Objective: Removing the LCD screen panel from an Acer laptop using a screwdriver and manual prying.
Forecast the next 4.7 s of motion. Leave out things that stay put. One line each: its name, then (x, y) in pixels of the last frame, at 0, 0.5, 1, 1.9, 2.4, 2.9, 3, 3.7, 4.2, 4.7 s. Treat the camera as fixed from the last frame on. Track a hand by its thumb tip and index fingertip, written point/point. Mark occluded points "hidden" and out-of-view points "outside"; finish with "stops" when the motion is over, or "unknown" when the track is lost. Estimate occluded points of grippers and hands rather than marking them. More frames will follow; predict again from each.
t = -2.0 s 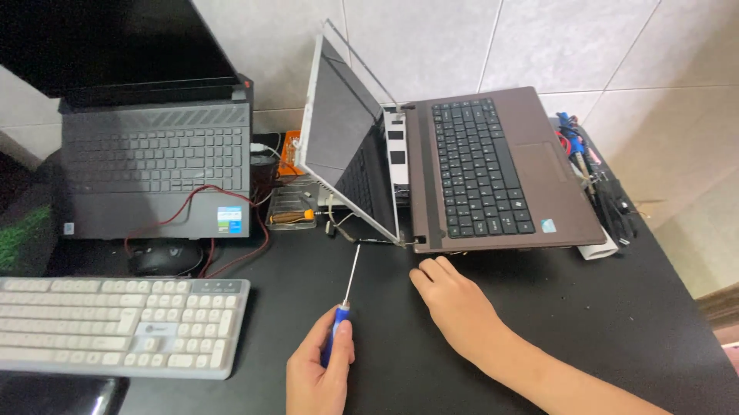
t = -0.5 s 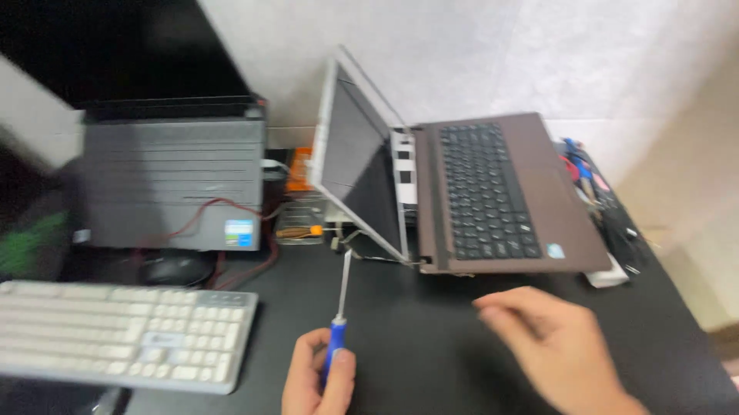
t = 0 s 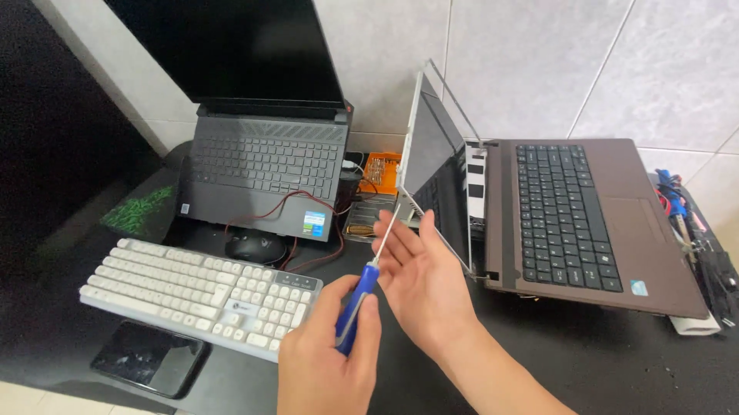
blue-handled screwdriver: (369, 273) (379, 271) (382, 269) (391, 271) (390, 273) (385, 285) (379, 294) (359, 203) (379, 273) (375, 293)
left hand: (372, 304)/(363, 287) (384, 302)/(370, 278) (375, 294)/(386, 306) (390, 276)/(402, 307) (388, 279)/(406, 309) (372, 288)/(405, 310) (367, 300)/(396, 318) (390, 210)/(397, 208) (380, 277)/(376, 260) (375, 318)/(363, 281)
right hand: (429, 213)/(380, 215) (418, 197)/(391, 194) (418, 198)/(391, 194) (416, 199)/(390, 196) (417, 199)/(389, 194) (415, 198)/(388, 195) (419, 197)/(389, 195) (407, 209)/(417, 193) (413, 203)/(418, 192) (409, 204)/(414, 199)

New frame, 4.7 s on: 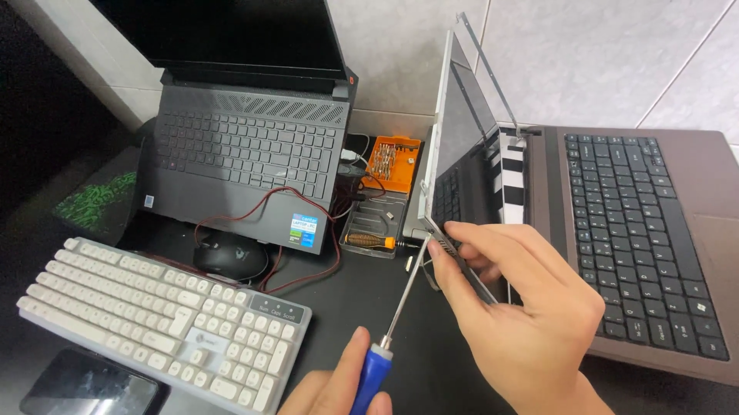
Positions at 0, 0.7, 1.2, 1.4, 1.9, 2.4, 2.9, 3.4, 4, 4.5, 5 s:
blue-handled screwdriver: (380, 352) (390, 351) (397, 353) (396, 355) (422, 379) (423, 376) (402, 365) (395, 346) (402, 360) stops
silver-edged LCD screen panel: (464, 165) (468, 164) (477, 162) (484, 164) (509, 173) (512, 166) stops
left hand: (379, 391)/(363, 332) (389, 391)/(373, 331) (399, 388)/(383, 330) (397, 387)/(380, 327) outside/(402, 410) outside outside (395, 408)/(361, 397) (433, 413)/(351, 405) (377, 388)/outside (411, 402)/(390, 411)
right hand: (439, 239)/(449, 235) (442, 240)/(453, 239) (449, 245)/(454, 241) (453, 250)/(459, 246) (466, 251)/(469, 258) (467, 244)/(473, 259) (469, 243)/(471, 264) (472, 241)/(475, 262) (473, 243)/(478, 267) (476, 241)/(479, 268) (471, 242)/(473, 266)

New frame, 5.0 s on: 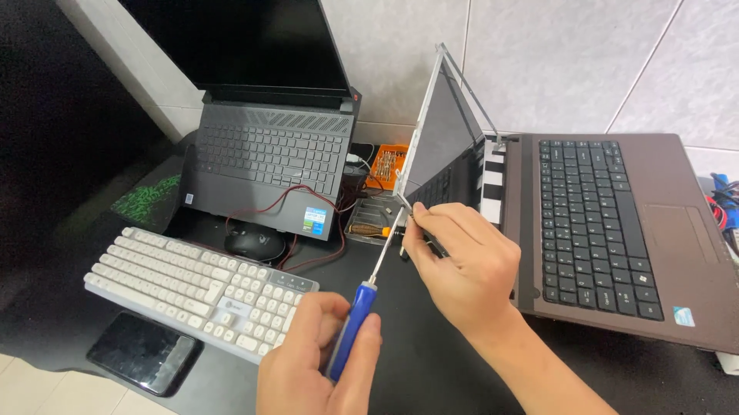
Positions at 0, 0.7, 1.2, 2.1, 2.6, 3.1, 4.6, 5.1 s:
blue-handled screwdriver: (366, 293) (372, 293) (366, 293) (363, 286) (344, 299) (358, 297) (355, 295) (344, 298)
silver-edged LCD screen panel: (443, 153) (445, 152) (445, 153) (443, 162) (443, 162) (445, 163) (442, 168) (431, 169)
left hand: (374, 320)/(360, 327) (353, 306)/(362, 315) (366, 305)/(366, 309) (363, 306)/(370, 310) (341, 346)/(331, 311) (358, 334)/(339, 307) (350, 328)/(336, 306) (341, 335)/(328, 310)
right hand: (418, 208)/(418, 223) (420, 206)/(420, 225) (421, 207)/(419, 227) (388, 233)/(360, 244) (429, 215)/(365, 215) (417, 209)/(396, 212) (417, 213)/(395, 213) (415, 215)/(392, 210)

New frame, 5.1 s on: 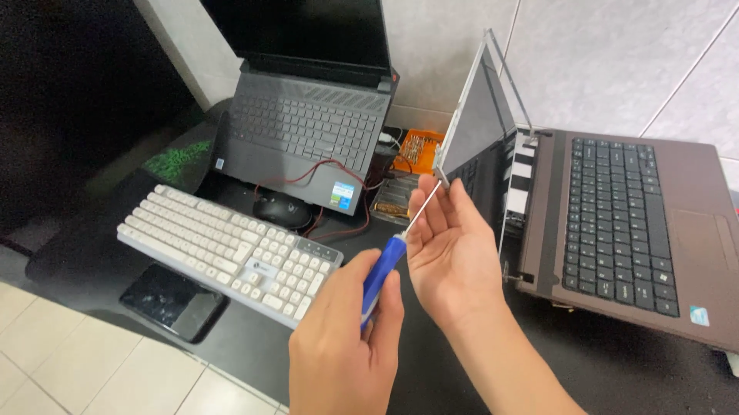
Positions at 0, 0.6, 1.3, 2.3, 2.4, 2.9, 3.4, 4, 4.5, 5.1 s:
blue-handled screwdriver: (395, 247) (401, 244) (405, 244) (407, 241) (411, 242) (406, 242) (404, 243) (407, 249) (409, 242) (411, 249)
left hand: (390, 279)/(378, 256) (397, 277)/(384, 251) (394, 278)/(394, 249) (391, 291)/(366, 278) (402, 292)/(371, 276) (396, 290)/(368, 273) (406, 294)/(359, 266) (425, 293)/(376, 277) (385, 263)/(386, 281) (406, 272)/(399, 288)

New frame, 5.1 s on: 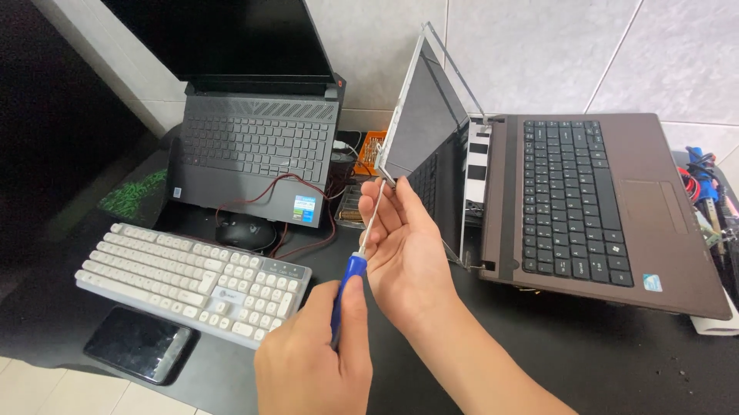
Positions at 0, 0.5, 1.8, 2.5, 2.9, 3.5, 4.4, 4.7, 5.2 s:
blue-handled screwdriver: (357, 265) (361, 266) (363, 265) (337, 262) (333, 209) (345, 188) (340, 203) (344, 206) (352, 222)
silver-edged LCD screen panel: (427, 137) (425, 138) (426, 139) (423, 135) (423, 135) (416, 148) (414, 158) (417, 160) (418, 167)
left hand: (352, 290)/(351, 306) (372, 296)/(355, 292) (348, 260)/(382, 292) (331, 267)/(365, 271) (330, 213)/(352, 230) (379, 191)/(381, 169) (378, 202)/(379, 186) (375, 210)/(374, 189) (390, 213)/(372, 193)
right hand: (401, 181)/(381, 186) (398, 183)/(379, 187) (396, 184)/(375, 188) (408, 184)/(379, 190) (419, 201)/(387, 211) (384, 204)/(406, 181) (388, 191)/(397, 195) (387, 206)/(400, 195) (393, 229)/(401, 207)

